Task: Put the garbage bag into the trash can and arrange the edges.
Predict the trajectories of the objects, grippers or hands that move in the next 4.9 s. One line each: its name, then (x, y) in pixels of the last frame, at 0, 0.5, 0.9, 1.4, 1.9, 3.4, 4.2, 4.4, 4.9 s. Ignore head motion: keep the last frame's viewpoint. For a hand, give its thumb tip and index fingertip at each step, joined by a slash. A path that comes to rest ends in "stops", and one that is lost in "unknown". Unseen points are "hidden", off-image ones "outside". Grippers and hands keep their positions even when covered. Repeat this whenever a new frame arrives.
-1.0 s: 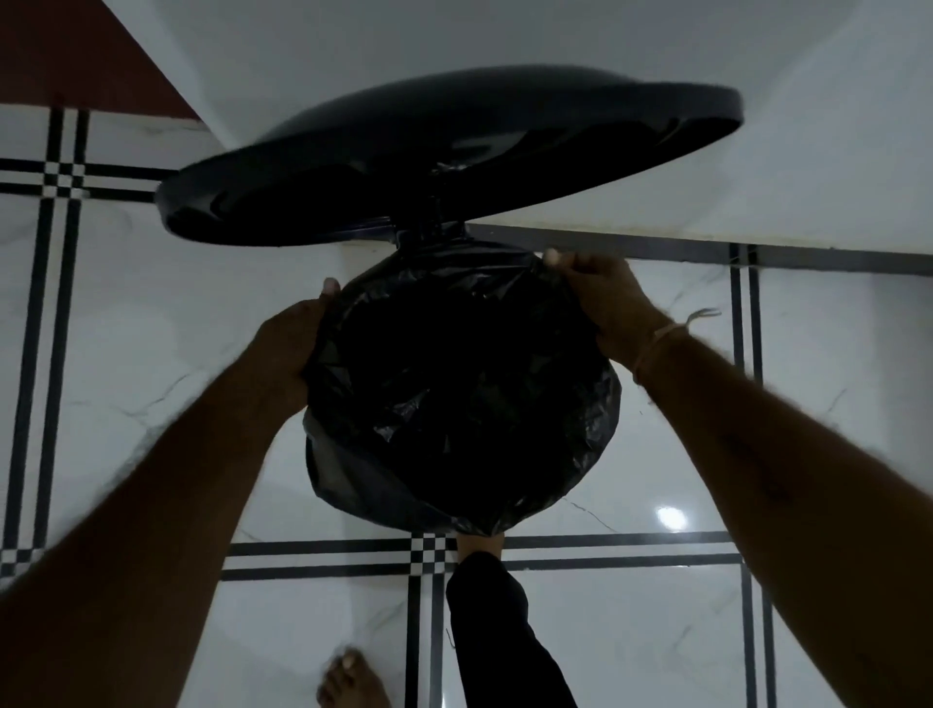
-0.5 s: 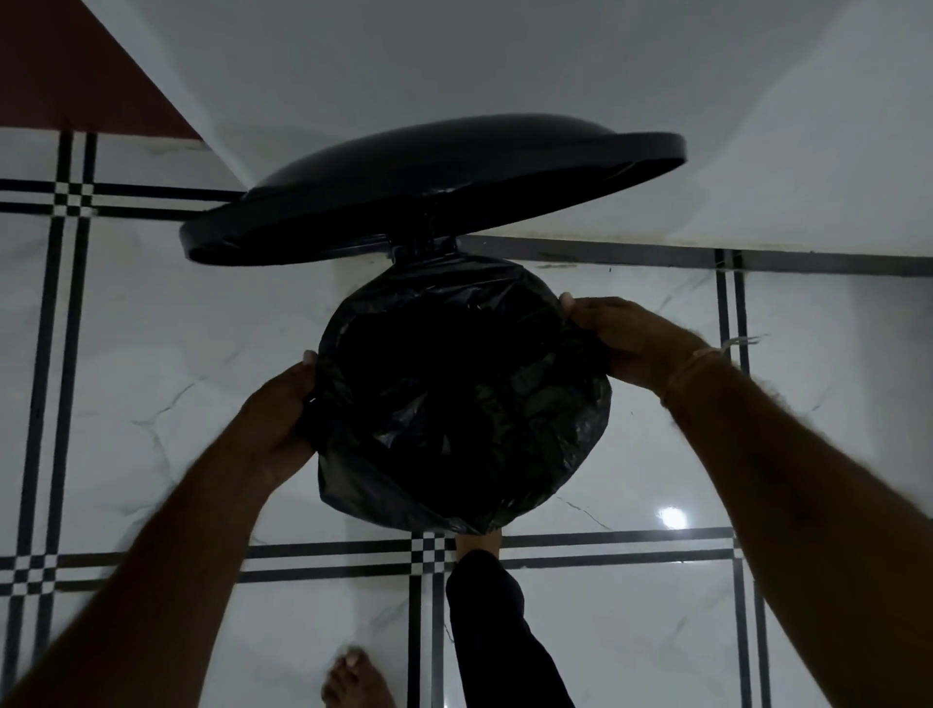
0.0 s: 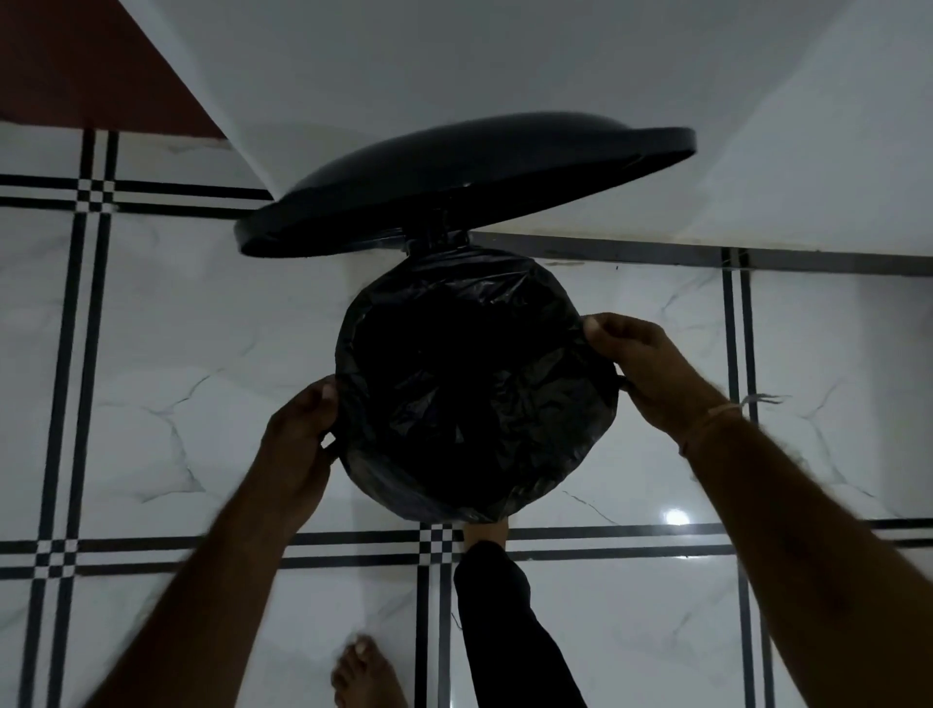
left hand: (332, 384)/(361, 377) (352, 398)/(366, 385) (362, 447)/(354, 398) (370, 451)/(378, 440) (363, 457)/(370, 429) (360, 438)/(382, 432) (365, 439)/(380, 421) stops
right hand: (592, 321)/(572, 336) (577, 310)/(568, 334) (602, 374)/(579, 347) (601, 391)/(597, 385) (586, 387)/(582, 381) (606, 395)/(615, 387) (383, 345)/(395, 353) (390, 356)/(397, 365) (453, 335)/(453, 340)

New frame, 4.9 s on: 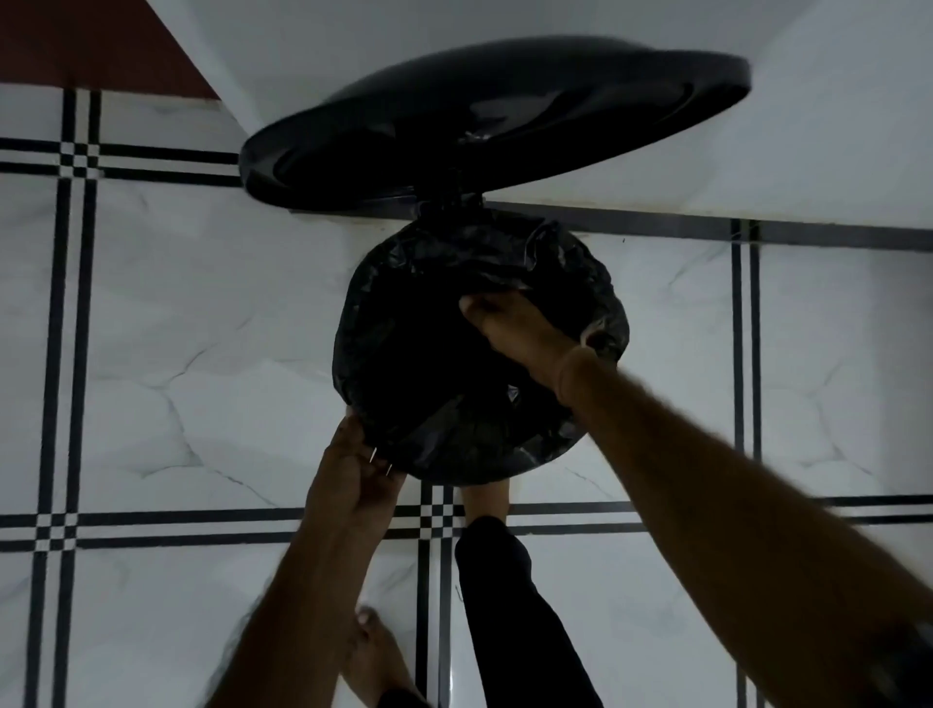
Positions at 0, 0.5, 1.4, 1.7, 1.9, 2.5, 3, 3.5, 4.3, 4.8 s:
black garbage bag: (478, 346) (483, 349) (481, 351) (482, 350) (483, 347) (478, 348) (479, 353) (478, 351) (479, 354) (485, 415)
left hand: (369, 404)/(382, 389) (376, 427)/(397, 414) (405, 441)/(424, 426) (362, 431)/(403, 425) (373, 433)/(394, 425) (362, 386)/(381, 382) (362, 434)/(374, 413) (422, 454)/(438, 449) (400, 456)/(421, 440) (151, 263)/(183, 272)
right hand: (457, 306)/(457, 311) (610, 362)/(584, 375) (582, 398)/(569, 390) (608, 398)/(577, 389) (597, 399)/(578, 389) (601, 386)/(566, 387) (605, 390)/(566, 382) (531, 440)/(518, 436) (566, 438)/(526, 434) (758, 161)/(773, 132)

